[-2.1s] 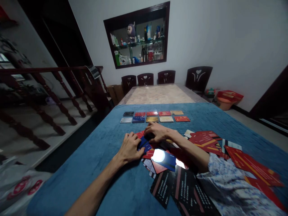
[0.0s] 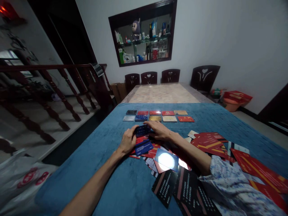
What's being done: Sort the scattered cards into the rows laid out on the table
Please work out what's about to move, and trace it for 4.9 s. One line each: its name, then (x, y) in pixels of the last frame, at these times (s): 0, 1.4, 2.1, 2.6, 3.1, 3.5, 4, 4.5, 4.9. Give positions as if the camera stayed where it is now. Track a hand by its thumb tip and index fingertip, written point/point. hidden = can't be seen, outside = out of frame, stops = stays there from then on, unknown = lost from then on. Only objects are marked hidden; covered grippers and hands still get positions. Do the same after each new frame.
blue card with white text: (142, 130) (142, 130) (142, 120) stops
left hand: (134, 135)/(139, 126) (136, 135)/(139, 126) (135, 126)/(140, 119) (136, 120)/(140, 115) (136, 120)/(140, 117) (136, 121)/(140, 118) (136, 121)/(140, 117) (134, 121)/(138, 116) (132, 126)/(135, 123)
right hand: (150, 134)/(142, 124) (148, 135)/(145, 126) (147, 125)/(146, 118) (145, 121)/(145, 115) (146, 121)/(146, 116) (147, 122)/(146, 117) (147, 122)/(146, 118) (147, 121)/(144, 116) (149, 125)/(146, 122)

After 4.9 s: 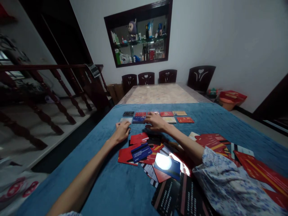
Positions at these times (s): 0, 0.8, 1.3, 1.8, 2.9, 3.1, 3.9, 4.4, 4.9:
red card with gold emblem: (139, 138) (139, 138) (139, 138) (138, 140) (138, 136) (138, 134) (137, 135) (137, 132) (137, 131)
left hand: (129, 129)/(132, 125) (128, 136)/(133, 133) (132, 141)/(136, 141) (133, 143)/(137, 141) (131, 137)/(136, 137) (129, 136)/(135, 134) (128, 138)/(133, 132) (129, 138)/(133, 131) (129, 136)/(132, 129)
right hand: (147, 127)/(144, 125) (146, 132)/(144, 131) (145, 139)/(144, 139) (145, 140)/(143, 139) (143, 132)/(141, 134) (143, 130)/(140, 131) (145, 133)/(139, 129) (145, 134)/(138, 128) (144, 134)/(137, 126)

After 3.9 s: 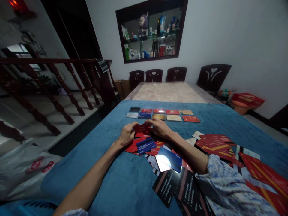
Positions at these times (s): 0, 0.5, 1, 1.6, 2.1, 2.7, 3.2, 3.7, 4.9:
red card with gold emblem: (143, 128) (143, 126) (142, 125) (142, 125) (142, 126) (145, 126) (151, 125) (159, 123) (172, 110)
left hand: (133, 131)/(139, 126) (135, 131)/(139, 125) (135, 129)/(138, 123) (136, 130)/(139, 122) (136, 131)/(138, 121) (140, 132)/(142, 123) (146, 130)/(149, 123) (152, 128)/(156, 121) (166, 113)/(168, 110)
right hand: (150, 128)/(144, 123) (150, 129)/(144, 122) (149, 129)/(143, 121) (149, 129)/(143, 119) (149, 129)/(143, 119) (151, 129)/(147, 121) (158, 130)/(154, 120) (167, 129)/(163, 120) (179, 113)/(177, 109)

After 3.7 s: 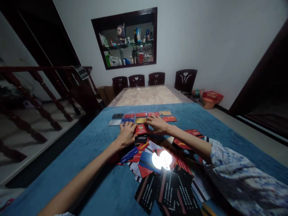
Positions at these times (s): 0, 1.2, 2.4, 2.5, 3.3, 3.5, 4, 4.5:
red card with gold emblem: (141, 128) (153, 113) stops
left hand: (135, 135)/(138, 127) (148, 117)/(149, 114) (148, 116)/(150, 116) (148, 116)/(149, 116) (148, 116)/(150, 116) (147, 116)/(151, 115) (145, 119)/(149, 117) (135, 130)/(141, 130)
right hand: (149, 133)/(145, 125) (159, 116)/(157, 112) (158, 116)/(156, 113) (158, 116)/(156, 114) (159, 116)/(157, 114) (158, 116)/(157, 114) (158, 115)/(155, 113) (152, 123)/(148, 122)

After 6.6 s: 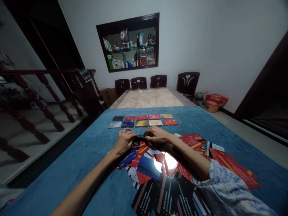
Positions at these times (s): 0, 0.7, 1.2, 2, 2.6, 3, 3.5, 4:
black card with lettering: (140, 140) (141, 132) (141, 132) (141, 131) (141, 130) (141, 130) (141, 130) (137, 130)
left hand: (133, 138)/(138, 137) (132, 133)/(138, 129) (132, 134)/(138, 128) (133, 134)/(136, 128) (135, 135)/(137, 126) (135, 136)/(137, 125) (134, 135)/(137, 126) (129, 135)/(135, 126)
right hand: (146, 138)/(144, 138) (149, 131)/(144, 127) (148, 133)/(143, 129) (148, 135)/(142, 126) (149, 133)/(143, 125) (148, 133)/(143, 125) (147, 134)/(143, 126) (142, 135)/(140, 126)

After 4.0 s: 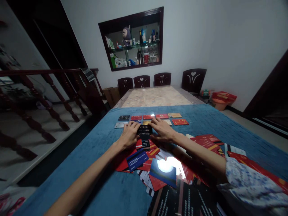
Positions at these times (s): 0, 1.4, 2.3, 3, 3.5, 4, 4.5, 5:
black card with lettering: (145, 130) (124, 118) stops
left hand: (137, 136)/(142, 126) (117, 120)/(122, 117) unknown
right hand: (151, 135)/(148, 126) (127, 120)/(128, 116) (128, 121)/(129, 118) (129, 121)/(129, 118) (128, 120)/(130, 115) (131, 118)/(130, 118) (135, 126)/(134, 127) (138, 143)/(136, 141)

